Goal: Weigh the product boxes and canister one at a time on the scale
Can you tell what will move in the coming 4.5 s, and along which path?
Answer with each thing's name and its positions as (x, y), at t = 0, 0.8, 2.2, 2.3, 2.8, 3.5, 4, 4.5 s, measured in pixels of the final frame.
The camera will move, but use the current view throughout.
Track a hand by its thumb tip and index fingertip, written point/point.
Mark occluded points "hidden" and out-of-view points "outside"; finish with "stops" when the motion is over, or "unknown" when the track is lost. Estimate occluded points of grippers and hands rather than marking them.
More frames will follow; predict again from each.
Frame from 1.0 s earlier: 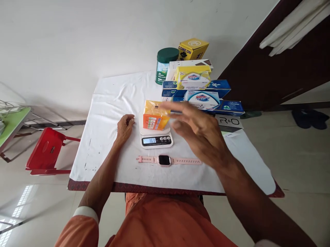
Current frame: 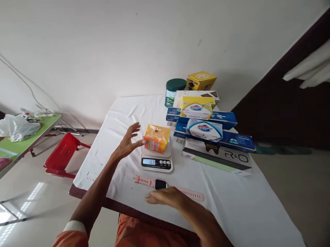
orange plastic-wrapped pack: (156, 138) (183, 153) (229, 171) stops
small yellow and white soap box: (196, 108) (196, 108) (200, 104) (196, 102) (160, 144) (159, 143) (145, 121) (129, 102)
left hand: (146, 140)/(140, 124) (184, 170)/(177, 147) (209, 111)/(196, 87) (203, 113)/(189, 88) (167, 152)/(159, 131) (156, 149)/(152, 130) (144, 129)/(142, 119) (131, 108)/(127, 102)
right hand: (150, 223)/(145, 203) (295, 175)/(296, 173) (273, 174)/(262, 166) (274, 174)/(262, 166) (286, 175)/(269, 168) (291, 175)/(265, 173) (278, 172)/(263, 175) unknown

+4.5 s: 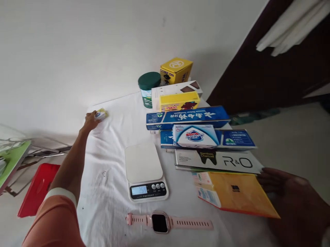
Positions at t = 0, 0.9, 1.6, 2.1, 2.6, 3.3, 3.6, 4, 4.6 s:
small blue and white soap box: (195, 136) (199, 140) (139, 161) (138, 163) (138, 163) (138, 160) (126, 148) (95, 111) (96, 114)
left hand: (106, 120)/(99, 114) (192, 152)/(193, 129) (139, 168)/(137, 153) (114, 159)/(108, 144) (142, 172)/(133, 149) (139, 170)/(133, 152) (126, 155)/(119, 143) (96, 118)/(90, 112) (135, 115)/(124, 99)

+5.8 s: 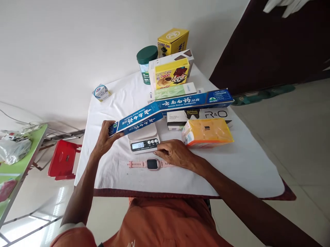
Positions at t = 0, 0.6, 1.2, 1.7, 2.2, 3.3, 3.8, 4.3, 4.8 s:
orange plastic-wrapped pack: (207, 132) (207, 132) (207, 132) (207, 132) (207, 132) (207, 132) (212, 130) (174, 118) (135, 119)
blue toothpaste box: (136, 120) (132, 130) (137, 124) (137, 124) (139, 126) (102, 100) stops
left hand: (122, 132)/(116, 124) (118, 139)/(115, 129) (121, 133)/(116, 117) (130, 124)/(126, 110) (136, 135)/(135, 117) (111, 102)/(102, 96) (218, 148)/(213, 120) (181, 130)/(170, 102) (138, 124)/(132, 107)
right hand: (155, 151)/(165, 157) (155, 151)/(166, 157) (156, 152)/(166, 158) (156, 153)/(167, 158) (162, 153)/(170, 158) (161, 150)/(167, 157) (162, 151)/(157, 153) unknown

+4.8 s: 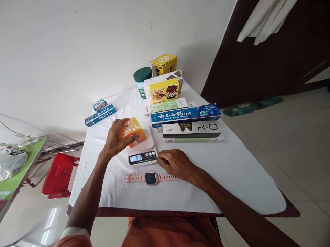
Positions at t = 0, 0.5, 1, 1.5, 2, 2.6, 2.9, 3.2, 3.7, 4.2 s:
orange plastic-wrapped pack: (133, 132) (132, 132) (132, 132) (125, 130) (97, 120) (97, 118) stops
white and black R&O box: (191, 128) (191, 128) (191, 128) (191, 128) (191, 128) (191, 128) (191, 128) (191, 128) (196, 130) (136, 133)
left hand: (135, 136)/(130, 120) (107, 136)/(108, 129) (117, 138)/(114, 127) (127, 133)/(115, 124) (100, 121)/(90, 118) (103, 121)/(87, 114) (133, 118)/(121, 102) (178, 137)/(173, 123) (188, 137)/(183, 127) (132, 144)/(127, 134)
right hand: (161, 158)/(169, 164) (161, 152)/(166, 160) (159, 153)/(165, 161) (157, 153)/(165, 161) (156, 153)/(164, 160) (156, 153)/(163, 159) (155, 153)/(162, 159) (155, 153)/(158, 155) (156, 151)/(157, 151) (158, 150)/(162, 157)

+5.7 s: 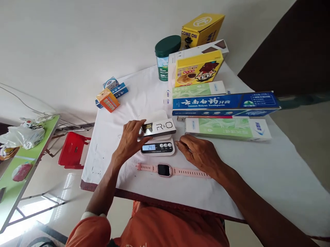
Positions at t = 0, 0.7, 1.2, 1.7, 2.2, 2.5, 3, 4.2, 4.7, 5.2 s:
white and black R&O box: (153, 128) (115, 107) (115, 110) (115, 110) (115, 110) (115, 110) (115, 110) (115, 110) hidden hidden
light green toothpaste box: (227, 128) (227, 128) (227, 128) (242, 127) (240, 130) (327, 127) (156, 126) (153, 117) (120, 111) (120, 118)
left hand: (151, 137)/(148, 122) (114, 114)/(110, 108) (190, 128)/(197, 121) (197, 132)/(208, 121) (201, 134)/(208, 121) (226, 137)/(235, 117) (141, 133)/(140, 121) (151, 128)/(149, 113) (118, 120)/(117, 111) (161, 114)/(155, 97)
right hand: (178, 141)/(182, 149) (177, 139)/(180, 147) (175, 139)/(175, 142) (180, 143)/(174, 143) (180, 143)/(177, 142) (179, 143)/(175, 141) (184, 137)/(181, 138) (184, 136)/(186, 142) (184, 136)/(186, 142) (184, 135)/(184, 140)

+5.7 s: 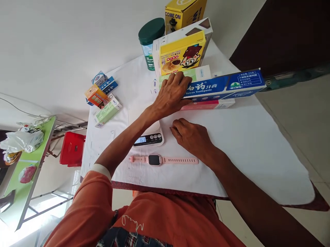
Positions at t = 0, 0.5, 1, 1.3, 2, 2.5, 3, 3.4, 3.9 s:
blue toothpaste box: (214, 86) (151, 105) (144, 121) (143, 121) (146, 119) (110, 104) (102, 104) (101, 107) (101, 107)
pink toothpaste box: (204, 105) (204, 105) (204, 105) (204, 105) (204, 105) (204, 105) (204, 105) (204, 105) (207, 98)
left hand: (195, 100)/(195, 85) (140, 119)/(134, 103) (136, 130)/(132, 116) (133, 132)/(126, 109) (141, 132)/(136, 112) (110, 113)/(103, 102) (108, 107)/(99, 98) (174, 108)/(176, 93) (190, 111)/(193, 97)

